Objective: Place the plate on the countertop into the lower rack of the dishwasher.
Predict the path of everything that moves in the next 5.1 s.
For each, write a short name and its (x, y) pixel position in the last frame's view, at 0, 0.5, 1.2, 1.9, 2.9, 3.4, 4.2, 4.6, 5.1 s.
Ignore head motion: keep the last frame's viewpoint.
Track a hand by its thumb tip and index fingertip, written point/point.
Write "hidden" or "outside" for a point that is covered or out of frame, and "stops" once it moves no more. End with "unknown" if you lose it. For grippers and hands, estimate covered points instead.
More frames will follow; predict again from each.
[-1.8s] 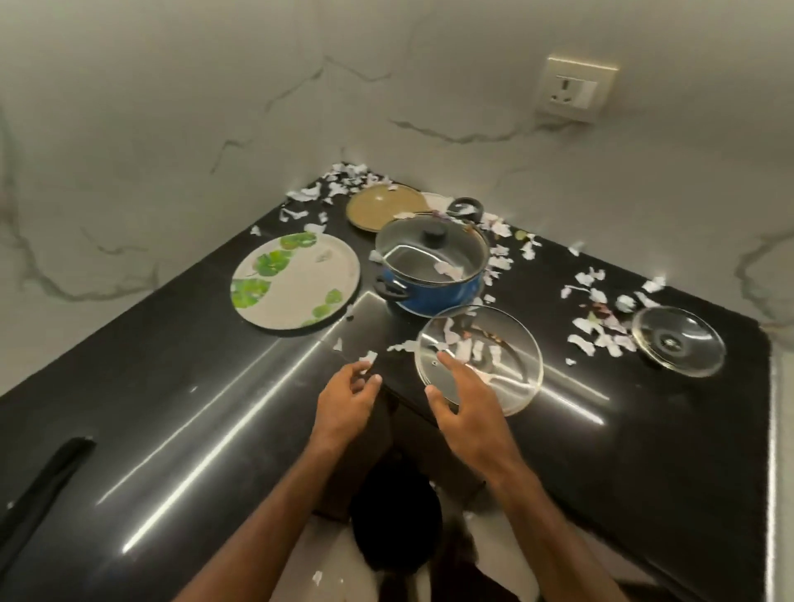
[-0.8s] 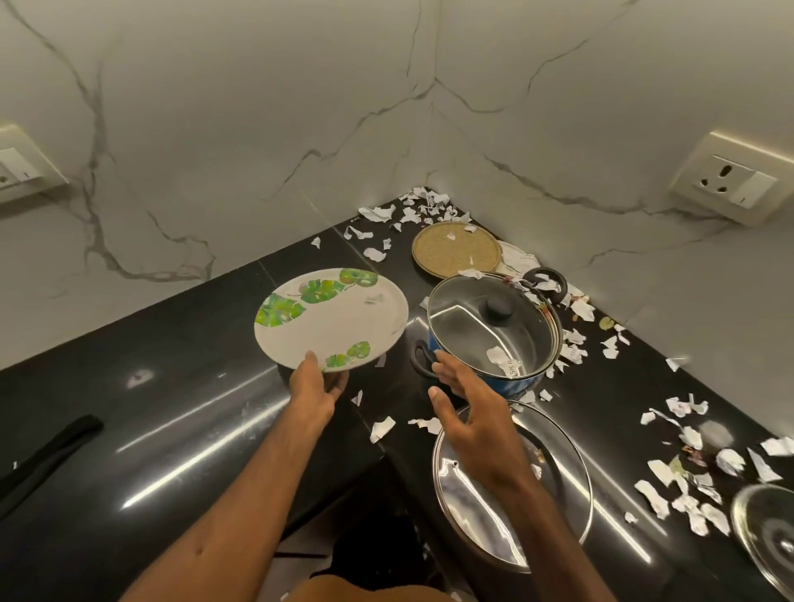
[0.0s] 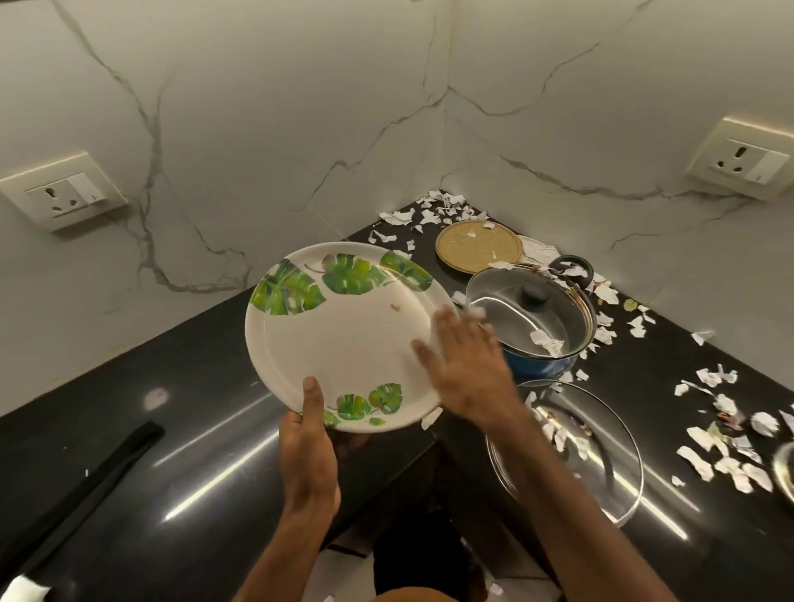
white plate with green leaf print: (351, 336) (448, 372) (702, 574) hidden outside outside outside outside outside
left hand: (314, 379)/(329, 372) (383, 386)/(400, 385) (600, 532)/(604, 558) outside unknown
right hand: (424, 337)/(449, 303) (518, 363)/(550, 336) outside unknown

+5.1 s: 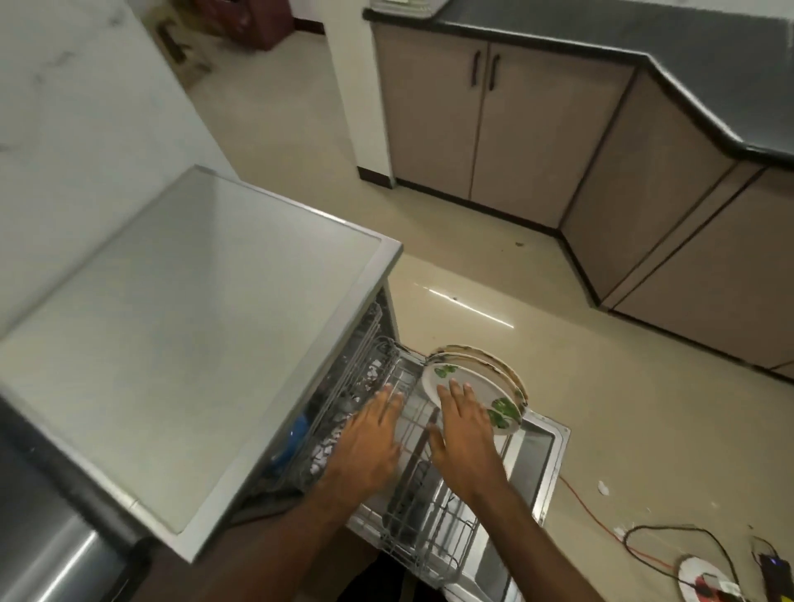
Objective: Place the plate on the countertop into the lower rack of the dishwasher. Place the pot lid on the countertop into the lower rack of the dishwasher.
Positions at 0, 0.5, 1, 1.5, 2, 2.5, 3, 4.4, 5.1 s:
left hand: (406, 436)/(398, 381) (222, 507)/(175, 458) outside outside outside outside outside outside outside
right hand: (432, 416)/(445, 379) (249, 474)/(245, 420) outside outside outside outside outside outside outside

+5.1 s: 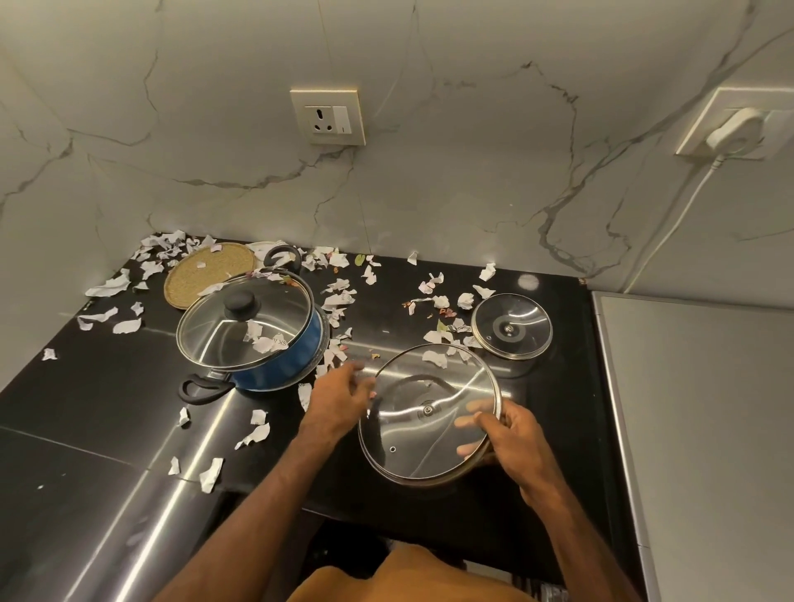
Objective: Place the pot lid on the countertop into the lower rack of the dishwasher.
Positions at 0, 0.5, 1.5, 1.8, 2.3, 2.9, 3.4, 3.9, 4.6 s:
large steel-rimmed glass lid: (428, 412) (405, 454) outside outside outside outside outside outside hidden
left hand: (369, 384)/(364, 373) (349, 397)/(350, 380) outside outside outside outside outside outside outside
right hand: (477, 416)/(470, 409) (451, 465)/(448, 454) outside outside outside outside outside outside outside

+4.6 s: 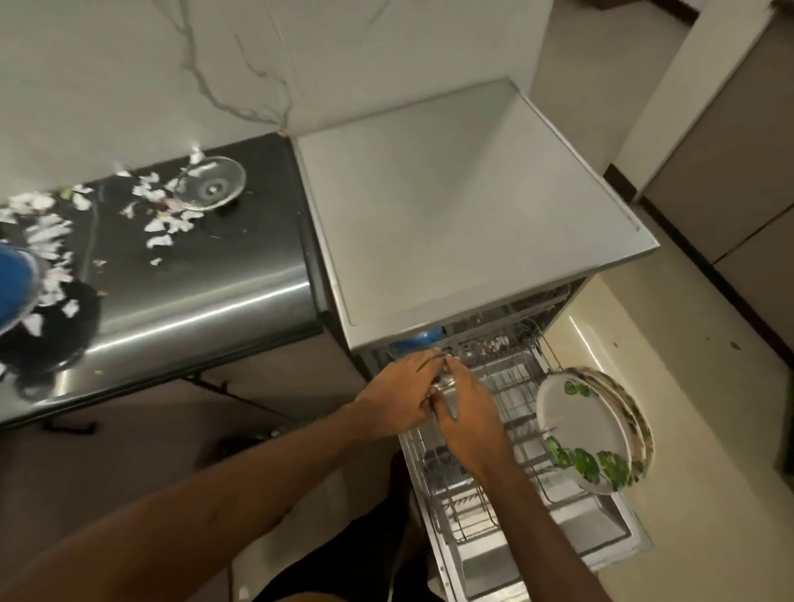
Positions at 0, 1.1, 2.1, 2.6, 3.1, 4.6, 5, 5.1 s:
small glass lid: (210, 184) (210, 184) (205, 184) (195, 215) (322, 231) (498, 338) stops
left hand: (433, 397)/(440, 354) (183, 332)/(173, 293) (154, 316)/(160, 304) (176, 241)/(186, 216) (296, 254)/(313, 236) (483, 351)/(487, 331) (479, 350)/(481, 331) (477, 352)/(479, 335)
right hand: (428, 387)/(444, 350) (202, 284)/(216, 262) (206, 201)/(213, 206) (215, 204)/(217, 220) (355, 219)/(354, 242) (526, 374)/(515, 382) (518, 378)/(508, 386) (517, 380)/(507, 388)

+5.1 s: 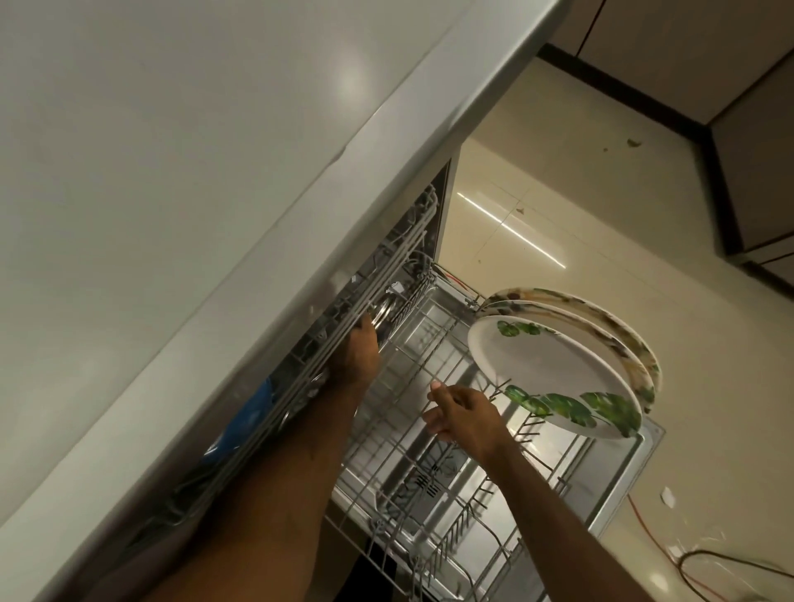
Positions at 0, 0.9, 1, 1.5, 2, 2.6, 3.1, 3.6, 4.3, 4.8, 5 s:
left hand: (368, 347)/(359, 319) (421, 451)/(428, 356) (392, 502)/(403, 387) unknown
right hand: (437, 383)/(431, 398) (416, 478)/(448, 402) (385, 549)/(422, 432) unknown

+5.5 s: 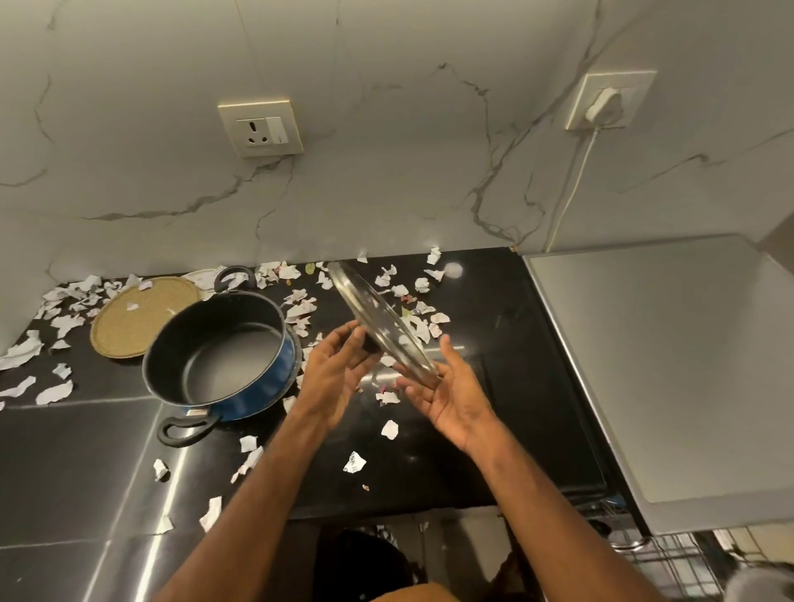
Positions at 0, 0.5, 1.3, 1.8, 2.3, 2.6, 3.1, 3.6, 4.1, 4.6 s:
large glass lid with black knob: (383, 324) (447, 398) outside outside outside (685, 582) (722, 534) (735, 541) (766, 550) (766, 550)
left hand: (366, 341)/(371, 332) (376, 359)/(433, 388) outside outside outside outside (717, 549)/(713, 547) (714, 555)/(718, 533) (745, 579)/(766, 547) outside
right hand: (440, 344)/(412, 361) (513, 388)/(497, 378) outside outside outside (702, 594)/(700, 601) (735, 547)/(724, 545) (760, 575)/(763, 573) (781, 582)/outside outside

